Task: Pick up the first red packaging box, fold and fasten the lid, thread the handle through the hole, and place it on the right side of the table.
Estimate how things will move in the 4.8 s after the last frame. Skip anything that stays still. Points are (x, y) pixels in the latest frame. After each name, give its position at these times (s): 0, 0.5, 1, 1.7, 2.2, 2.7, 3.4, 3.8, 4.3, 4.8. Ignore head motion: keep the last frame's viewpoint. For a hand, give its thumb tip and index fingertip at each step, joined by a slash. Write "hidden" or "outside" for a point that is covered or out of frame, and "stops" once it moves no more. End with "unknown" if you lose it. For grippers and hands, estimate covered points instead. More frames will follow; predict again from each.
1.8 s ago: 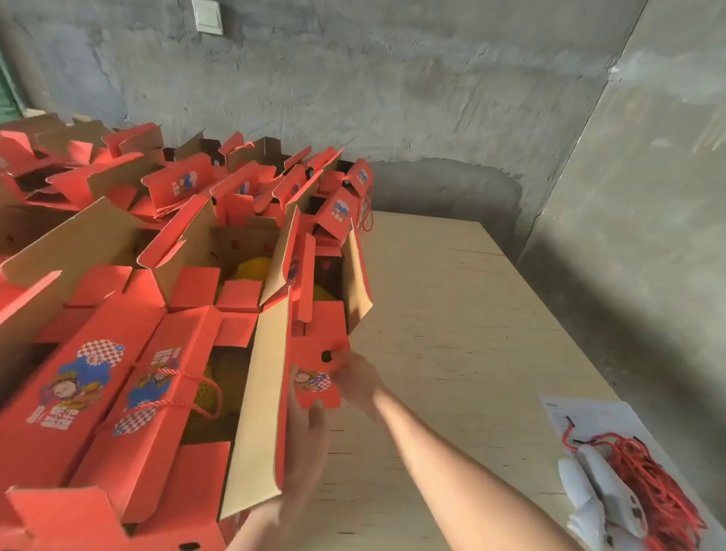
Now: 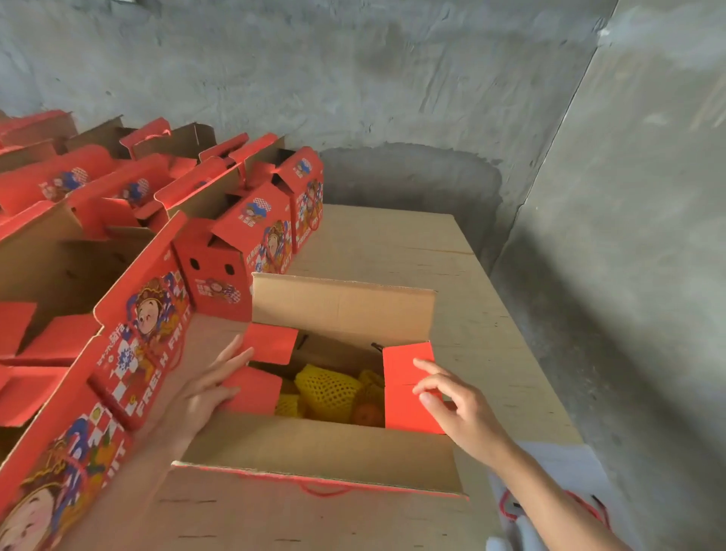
red fruit gift box: (335, 392) (323, 403) (329, 404) (332, 401) (332, 403) (331, 413) (331, 411) (333, 411) (332, 405) (352, 402)
left hand: (237, 384)/(256, 343) (234, 369)/(259, 349) (247, 360)/(249, 332) (250, 349)/(253, 357) (247, 353)/(209, 307) (282, 361)/(269, 331) (295, 356)/(294, 315) (331, 361)/(303, 317) (349, 386)/(349, 367) (314, 345)/(289, 322)
right hand: (423, 396)/(414, 397) (433, 440)/(415, 387) (424, 373)/(416, 375) (420, 374)/(427, 364) (414, 375)/(439, 327) (411, 379)/(410, 339) (417, 367)/(402, 341) (415, 365)/(402, 340) (397, 361)/(379, 342) (378, 401)/(423, 400)

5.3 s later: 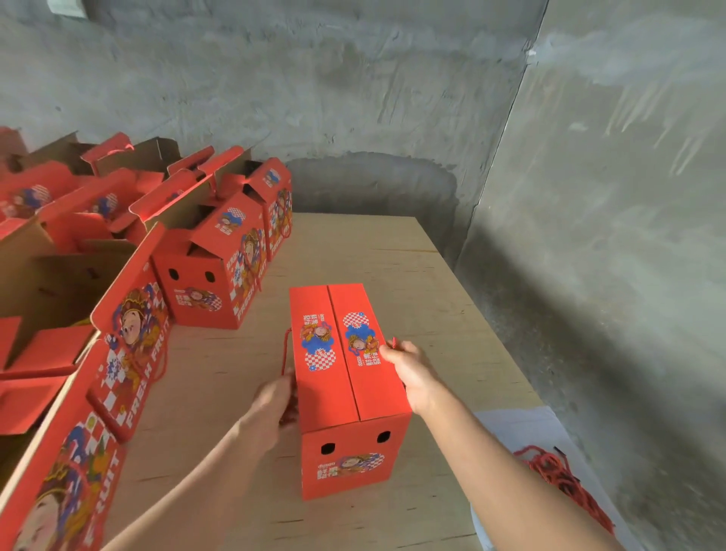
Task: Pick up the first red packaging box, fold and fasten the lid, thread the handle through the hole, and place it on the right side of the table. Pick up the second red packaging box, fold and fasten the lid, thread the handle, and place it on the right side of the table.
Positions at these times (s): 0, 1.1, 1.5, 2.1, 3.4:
red fruit gift box: (347, 386) (357, 371) (387, 326) (392, 317) (400, 227)
left hand: (298, 373)/(302, 393) (323, 348)/(304, 310) (363, 306)/(353, 269) (373, 323)/(373, 315) (187, 259)/(196, 243)
right hand: (378, 348)/(375, 349) (339, 224)/(335, 226) (387, 201)/(379, 205) (393, 384)/(383, 330) (253, 295)/(229, 279)

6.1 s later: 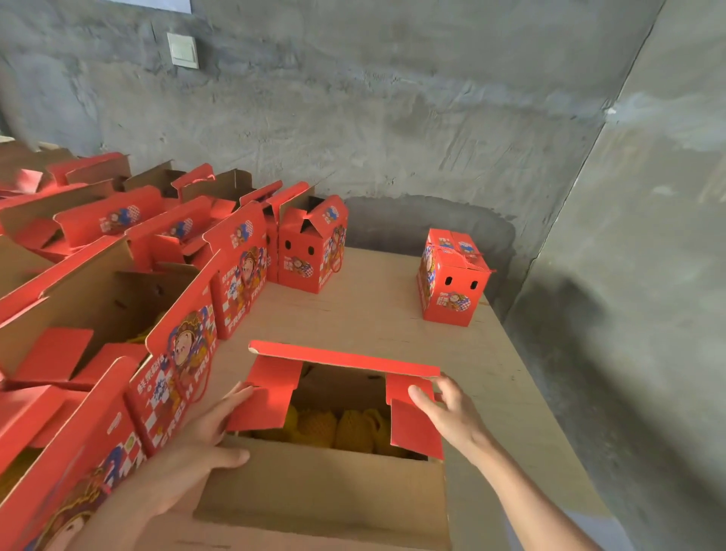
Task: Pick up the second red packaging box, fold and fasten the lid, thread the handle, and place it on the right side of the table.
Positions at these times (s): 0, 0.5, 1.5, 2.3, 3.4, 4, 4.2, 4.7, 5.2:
red fruit gift box: (338, 432) (337, 438) (337, 436) (334, 442) stops
left hand: (243, 467)/(245, 393) (236, 410)/(251, 384) (282, 387)/(286, 345) (264, 372)/(262, 366) (262, 378)/(267, 386) (251, 377)/(262, 389) (251, 381)/(254, 397) (250, 383)/(250, 380) (322, 417)/(316, 377)
right hand: (409, 387)/(410, 374) (446, 420)/(413, 403) (421, 404)/(399, 378) (448, 482)/(417, 393) (429, 398)/(416, 403) (426, 405)/(416, 410) (425, 404)/(421, 413) (418, 403)/(427, 379) (381, 400)/(378, 373)

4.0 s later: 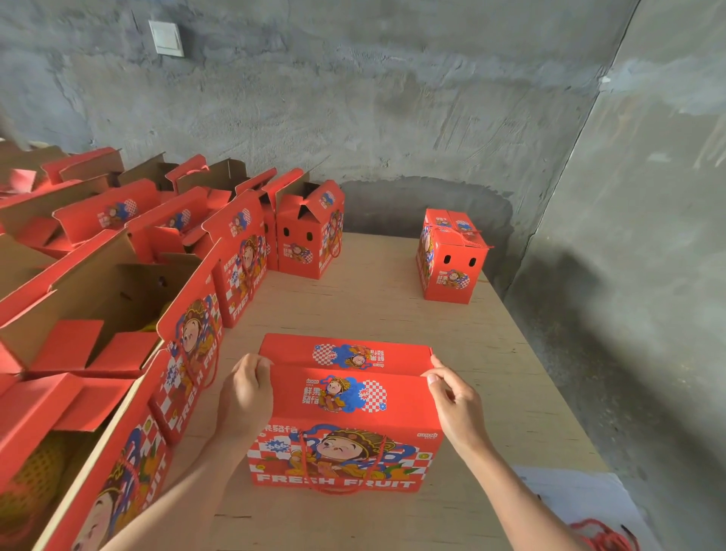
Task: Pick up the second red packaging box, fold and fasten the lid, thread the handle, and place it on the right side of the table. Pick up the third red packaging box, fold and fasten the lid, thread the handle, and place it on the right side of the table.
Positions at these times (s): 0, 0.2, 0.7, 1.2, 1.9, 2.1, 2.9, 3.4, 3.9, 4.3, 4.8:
red fruit gift box: (346, 414) (344, 414) (344, 414) (342, 412) (375, 420) (377, 421) (380, 430) (402, 371) (399, 365) (406, 295) (399, 286)
left hand: (258, 358)/(270, 368) (259, 361)/(263, 376) (258, 364)/(258, 362) (330, 389)/(322, 354) (326, 398)/(322, 430) (335, 419)/(328, 453) (309, 303)/(317, 287) (355, 318)/(351, 301) (376, 349)/(379, 328) (390, 311)/(383, 281) (389, 295)/(383, 282)
right hand: (429, 376)/(420, 380) (428, 375)/(424, 383) (421, 374)/(429, 352) (386, 373)/(382, 348) (408, 384)/(404, 406) (415, 356)/(408, 363) (366, 302)/(364, 304) (399, 194)/(394, 195) (404, 235)/(394, 234) (410, 202)/(403, 206) (389, 292)/(381, 269)

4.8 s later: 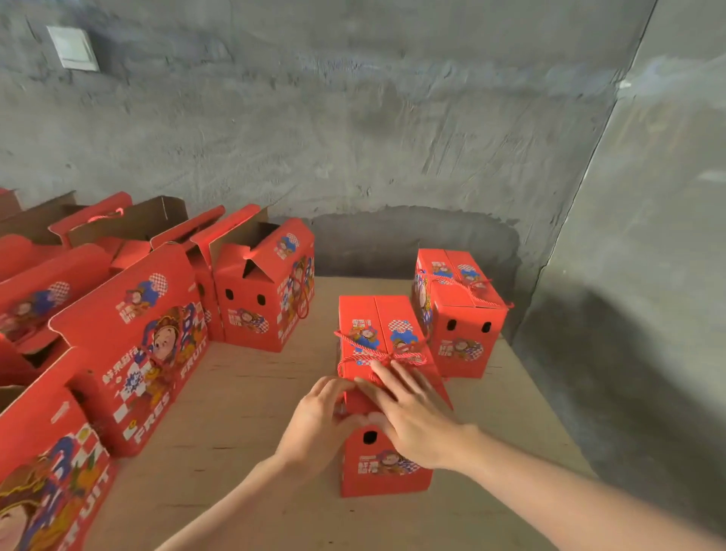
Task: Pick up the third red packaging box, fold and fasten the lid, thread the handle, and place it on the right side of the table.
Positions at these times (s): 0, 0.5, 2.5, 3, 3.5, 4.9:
red fruit gift box: (386, 392) (384, 336) (399, 318) stops
red fruit gift box: (263, 285) (263, 285) (330, 503) outside outside outside
left hand: (369, 419)/(359, 391) (342, 346)/(349, 326) unknown
right hand: (368, 412)/(356, 369) (381, 341)/(358, 312) (463, 505)/(453, 493) unknown

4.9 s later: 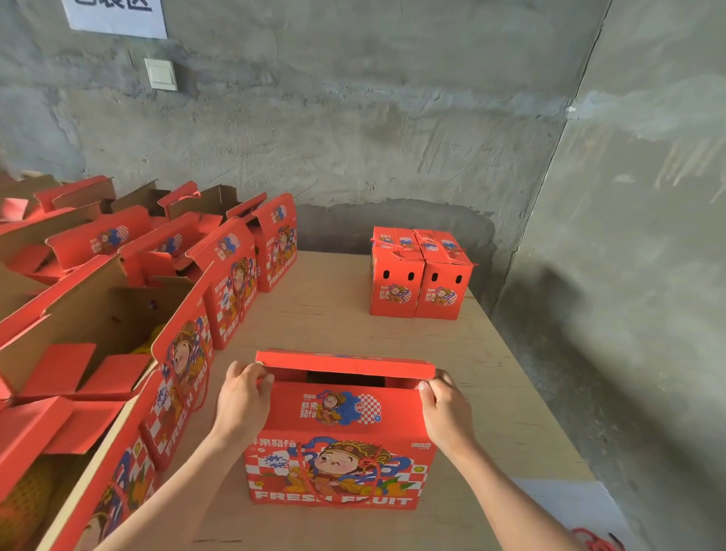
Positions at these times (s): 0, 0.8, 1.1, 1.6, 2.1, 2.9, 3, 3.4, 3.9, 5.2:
red fruit gift box: (343, 432) (343, 430) (341, 429) (340, 426) (341, 428) (343, 425) (343, 425) (343, 424) (362, 433) (354, 446)
left hand: (264, 374)/(263, 376) (281, 385)/(269, 356) (301, 376)/(272, 346) (299, 372)/(310, 345) (306, 370)/(308, 337) (341, 379)/(333, 347) (336, 377)/(333, 346) (373, 412)/(354, 375) (311, 378)/(313, 409) (327, 390)/(323, 378)
right hand: (425, 381)/(419, 392) (417, 400)/(409, 367) (409, 383)/(399, 358) (409, 383)/(397, 359) (409, 385)/(397, 362) (411, 385)/(397, 367) (407, 381)/(393, 363) (395, 379)/(383, 360) (382, 437)/(401, 403) (363, 308)/(358, 310)

